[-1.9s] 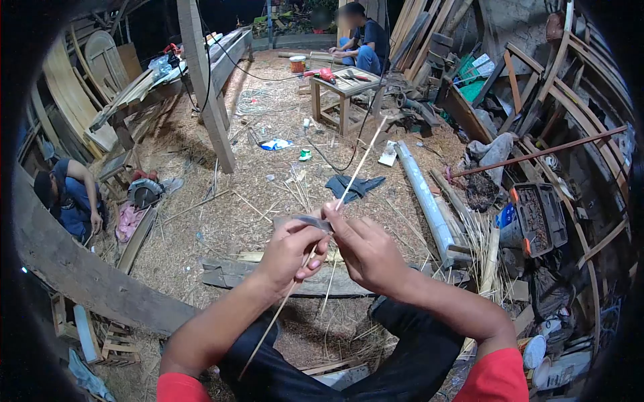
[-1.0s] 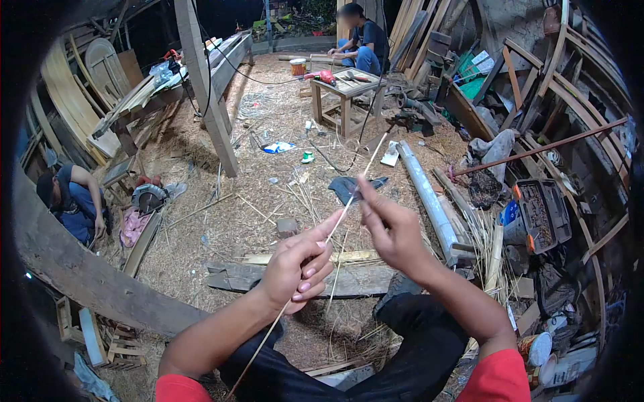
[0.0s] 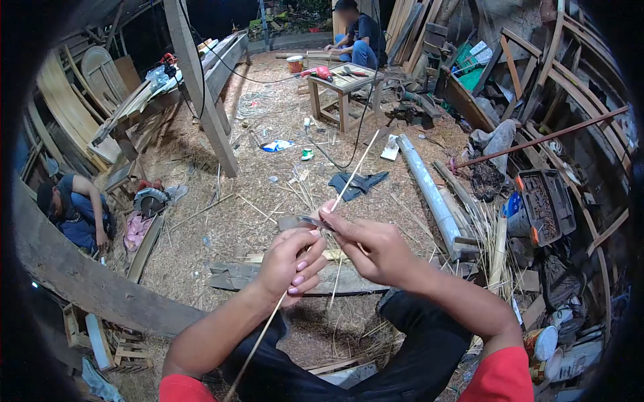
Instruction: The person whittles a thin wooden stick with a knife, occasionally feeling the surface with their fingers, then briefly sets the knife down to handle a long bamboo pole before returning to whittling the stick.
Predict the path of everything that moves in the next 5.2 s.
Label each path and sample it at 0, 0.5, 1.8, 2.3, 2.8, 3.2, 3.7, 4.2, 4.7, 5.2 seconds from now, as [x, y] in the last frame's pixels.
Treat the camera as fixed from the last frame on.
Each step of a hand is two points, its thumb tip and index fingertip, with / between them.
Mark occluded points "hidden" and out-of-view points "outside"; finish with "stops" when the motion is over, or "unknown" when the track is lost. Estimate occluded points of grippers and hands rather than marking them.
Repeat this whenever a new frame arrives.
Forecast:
whittling knife with dark handle: [324, 225] [365, 189] [397, 186] [405, 193] [321, 221] [360, 189] [407, 172] [385, 168] [345, 198] [385, 167]
thin shaved bamboo stick: [305, 256] [304, 264] [320, 257] [292, 264] [292, 259] [301, 270] [292, 267] [302, 274] [303, 263] [298, 282]
left hand: [314, 234]/[332, 222] [316, 239]/[332, 213] [325, 249]/[346, 221] [309, 223]/[325, 199] [304, 227]/[321, 203] [317, 238]/[334, 208] [307, 228]/[322, 202] [317, 241]/[337, 215] [316, 232]/[336, 205] [325, 236]/[341, 210]
right hand: [348, 238]/[329, 208] [371, 210]/[359, 180] [394, 174]/[376, 172] [415, 170]/[398, 169] [339, 234]/[320, 207] [368, 200]/[356, 172] [398, 182]/[400, 156] [384, 181]/[381, 153] [352, 216]/[341, 184] [386, 178]/[383, 153]

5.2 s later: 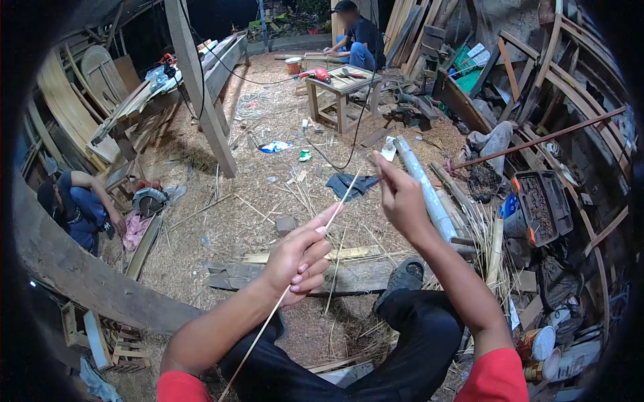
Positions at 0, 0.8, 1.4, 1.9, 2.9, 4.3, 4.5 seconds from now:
whittling knife with dark handle: [380, 167] [402, 158] [339, 219] [396, 162] [393, 181] [340, 199] [349, 187]
thin shaved bamboo stick: [295, 278] [310, 277] [298, 269] [300, 269] [317, 273] [290, 269] [289, 274]
left hand: [322, 233]/[338, 208] [320, 252]/[344, 222] [314, 231]/[333, 203] [319, 241]/[336, 208] [336, 249]/[349, 222] [306, 221]/[321, 200] [309, 220]/[321, 199]
right hand: [382, 177]/[379, 153] [398, 172]/[395, 149] [345, 228]/[339, 192] [390, 172]/[390, 152] [377, 174]/[373, 186] [345, 206]/[342, 186] [352, 192]/[352, 179]

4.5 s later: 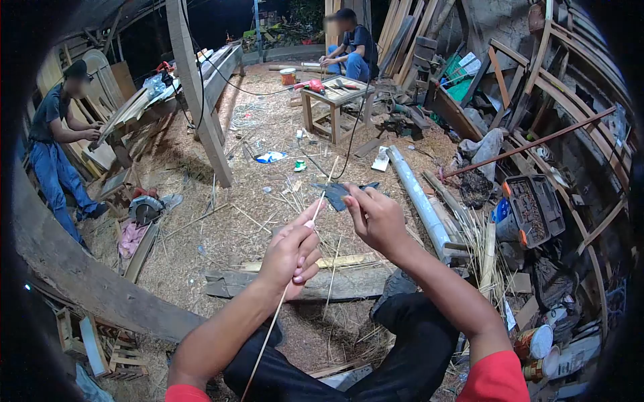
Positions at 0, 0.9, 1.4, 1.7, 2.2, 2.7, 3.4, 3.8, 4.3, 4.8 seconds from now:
whittling knife with dark handle: [347, 194] [380, 196] [365, 192] [335, 215] [380, 183] [401, 181] [340, 265] [345, 276] [341, 269] [354, 233]
thin shaved bamboo stick: [293, 275] [289, 283] [303, 291] [299, 279] [301, 278] [311, 273] [291, 200] [292, 208] [296, 187] [297, 218]
left hand: [312, 224]/[322, 205] [307, 248]/[324, 228] [321, 248]/[336, 227] [315, 245]/[330, 216] [317, 250]/[331, 223] [328, 250]/[344, 238] [294, 190]/[299, 180] [288, 179]/[288, 169] [284, 142]/[282, 127] [287, 233]/[279, 227]
right hand: [350, 198]/[350, 186] [374, 178]/[367, 197] [356, 191]/[345, 199] [348, 219]/[345, 212] [378, 178]/[373, 180] [382, 176]/[380, 182] [323, 268]/[322, 280] [325, 286]/[327, 289] [322, 281]/[326, 284] [336, 234]/[348, 238]

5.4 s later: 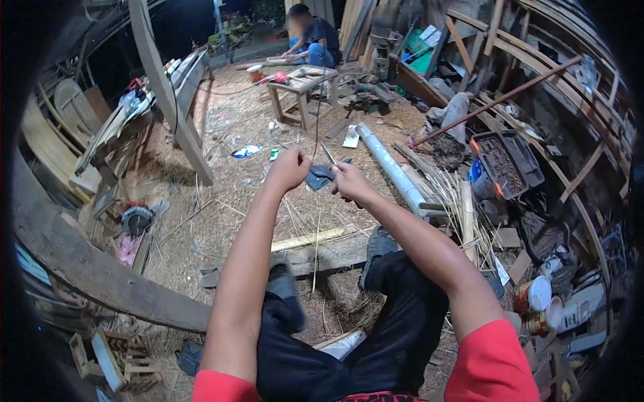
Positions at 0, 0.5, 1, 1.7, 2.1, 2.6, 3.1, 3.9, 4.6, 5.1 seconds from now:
whittling knife with dark handle: [335, 167] [400, 169] [469, 177] [446, 171] [437, 168] [460, 102] [456, 30] [340, 91] [336, 111] [315, 125]
flat rough bamboo stick: hidden hidden hidden hidden [449, 196] [453, 148] [391, 89] [303, 120] [296, 160] [302, 225]
left hand: [308, 158]/[302, 160] [371, 146]/[369, 151] [395, 199]/[387, 204] [416, 191]/[413, 192] [404, 188]/[401, 189] [421, 145]/[420, 146] [382, 102]/[388, 109] [300, 123]/[302, 118] [302, 167]/[290, 164] [298, 198]/[304, 200]
right hand: [332, 169]/[331, 176] [395, 174]/[399, 174] [461, 185]/[466, 189] [434, 171]/[433, 170] [433, 173]/[432, 170] [451, 103]/[451, 103] [433, 22]/[431, 25] [310, 85]/[311, 86] [306, 111]/[303, 116] [295, 127]/[295, 138]

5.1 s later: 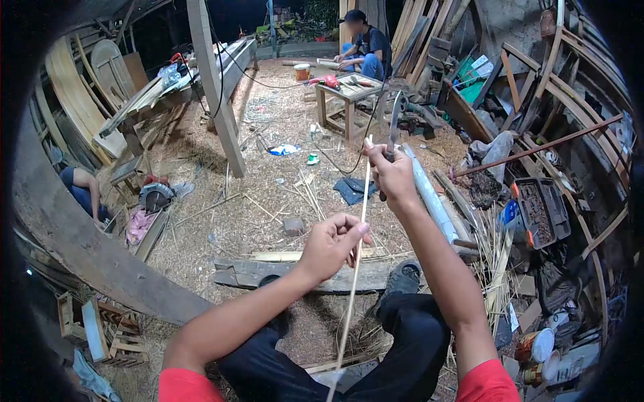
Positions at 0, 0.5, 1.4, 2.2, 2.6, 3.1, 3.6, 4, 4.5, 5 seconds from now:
whittling knife with dark handle: [390, 147] [370, 170] [388, 174] [327, 238] [319, 254] [328, 238] [380, 174] [333, 228] [343, 204] [347, 225]
flat rough bamboo stick: [358, 256] [339, 261] [327, 267] [313, 263] [310, 267] [315, 267] [314, 268] [307, 260] [314, 260] [317, 268]
left hand: [363, 228]/[366, 229] [341, 242]/[349, 248] [344, 224]/[353, 202] [320, 221]/[335, 200] [316, 238]/[328, 209] [324, 229]/[332, 202] [325, 230]/[337, 204] [316, 212]/[325, 191] [324, 215]/[336, 194] [328, 222]/[340, 200]
right hand: [368, 145]/[365, 156] [347, 174]/[356, 186] [366, 177]/[360, 173] [332, 238]/[339, 231] [321, 241]/[327, 233] [330, 219]/[335, 217] [374, 185]/[378, 184] [338, 230]/[342, 225] [352, 204]/[354, 205] [348, 223]/[354, 223]

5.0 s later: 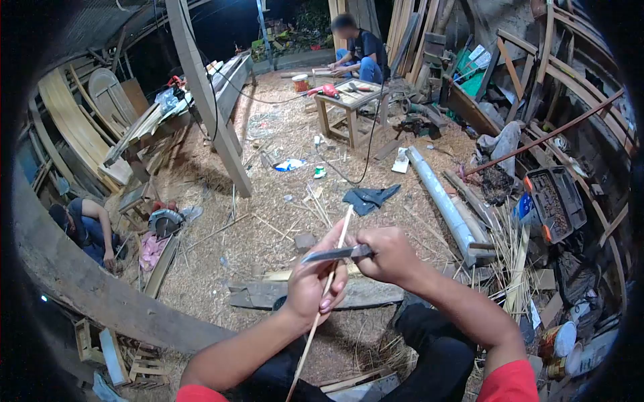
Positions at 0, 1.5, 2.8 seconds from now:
whittling knife with dark handle: [352, 252] [387, 217] [344, 292]
flat rough bamboo stick: [322, 301] [316, 319] [328, 321]
left hand: [330, 254]/[342, 227] [328, 277]/[343, 248] [347, 298]/[347, 252]
right hand: [353, 250]/[360, 249] [374, 221]/[377, 223] [342, 287]/[351, 278]

